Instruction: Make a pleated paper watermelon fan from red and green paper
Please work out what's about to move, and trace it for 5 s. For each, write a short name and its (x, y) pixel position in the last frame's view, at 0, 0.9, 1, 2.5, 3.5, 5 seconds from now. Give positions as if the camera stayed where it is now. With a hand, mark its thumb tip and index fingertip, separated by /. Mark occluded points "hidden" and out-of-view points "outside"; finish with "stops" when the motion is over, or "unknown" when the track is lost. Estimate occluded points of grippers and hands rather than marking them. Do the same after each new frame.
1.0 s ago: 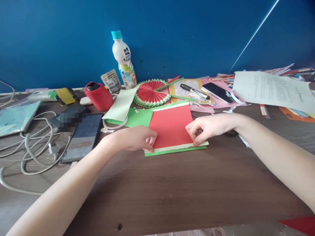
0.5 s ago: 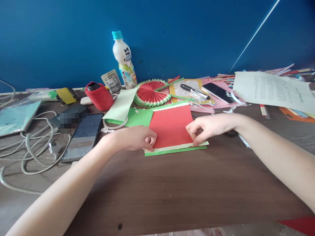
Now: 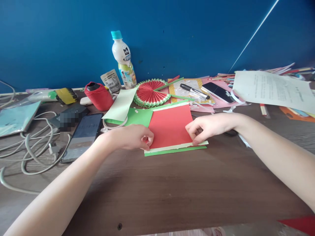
left hand: (149, 150)/(146, 148) (149, 150)/(145, 148) (149, 150)/(145, 148) (148, 149)/(146, 146) (150, 149)/(158, 152) (162, 147)/(165, 152)

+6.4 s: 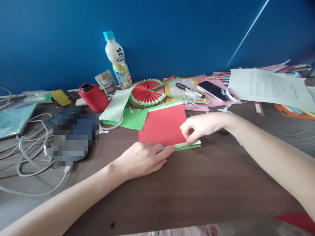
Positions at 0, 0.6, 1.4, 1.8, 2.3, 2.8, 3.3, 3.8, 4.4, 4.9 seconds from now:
pale green paper strip: (175, 146) (181, 145) stops
left hand: (164, 160)/(170, 149) (171, 157)/(178, 146) stops
right hand: (189, 146)/(195, 142) (188, 146)/(195, 142) (187, 145)/(196, 140) (185, 143)/(197, 139) (186, 143)/(195, 139) (187, 143)/(196, 139) (189, 144)/(197, 141) (192, 144)/(197, 142) (192, 144)/(198, 143) (192, 144)/(201, 137)

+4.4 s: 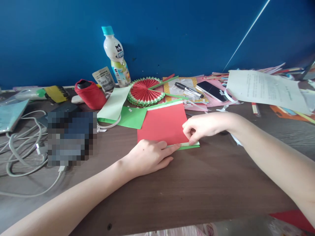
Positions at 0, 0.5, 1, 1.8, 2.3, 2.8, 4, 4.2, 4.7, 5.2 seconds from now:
red paper sheet with green edges: (163, 125) (163, 125) (163, 125) (163, 125) (163, 125) (165, 122) (160, 131) (160, 131) (160, 131) (168, 117)
pale green paper strip: (181, 145) (181, 145) (177, 145) (173, 144) (177, 141) (176, 142) (160, 148) stops
black and white marker: (190, 90) (190, 90) (190, 90) (190, 90) (190, 90) (188, 88) (166, 119) (169, 121) (177, 122) (179, 127)
black marker cap: (180, 85) (180, 85) (180, 85) (180, 85) (180, 85) (179, 83) (146, 130) (145, 134) (139, 129) (147, 131)
left hand: (170, 158)/(178, 145) (170, 158)/(178, 146) (165, 158)/(174, 148) (170, 170)/(174, 141) (171, 174)/(175, 140) (161, 155)/(174, 135) (152, 131)/(151, 134) (156, 132)/(152, 140) (148, 134)/(142, 133) (151, 136)/(147, 135)
right hand: (191, 144)/(197, 142) (191, 144)/(199, 137) (196, 145)/(201, 134) (174, 142)/(184, 143) (190, 141)/(197, 142) (191, 92)/(191, 89) (146, 121)/(154, 126) (149, 125)/(155, 132) (165, 121)/(157, 124) (149, 141)/(157, 139)

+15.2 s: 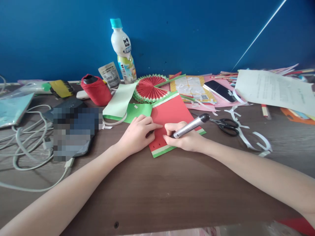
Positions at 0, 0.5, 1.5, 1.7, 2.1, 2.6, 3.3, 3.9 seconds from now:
red paper sheet with green edges: (171, 121) (171, 121) (171, 121) (171, 121) (166, 124) stops
black and white marker: (188, 128) (189, 126) (188, 129) (189, 128) (198, 124) (193, 124) (191, 123) (189, 124)
right hand: (165, 139)/(175, 138) (164, 138)/(175, 138) (164, 138)/(176, 138) (164, 138)/(176, 138) (166, 130)/(173, 129) (166, 133)/(177, 134) (166, 134)/(176, 135) (168, 127)/(162, 130)

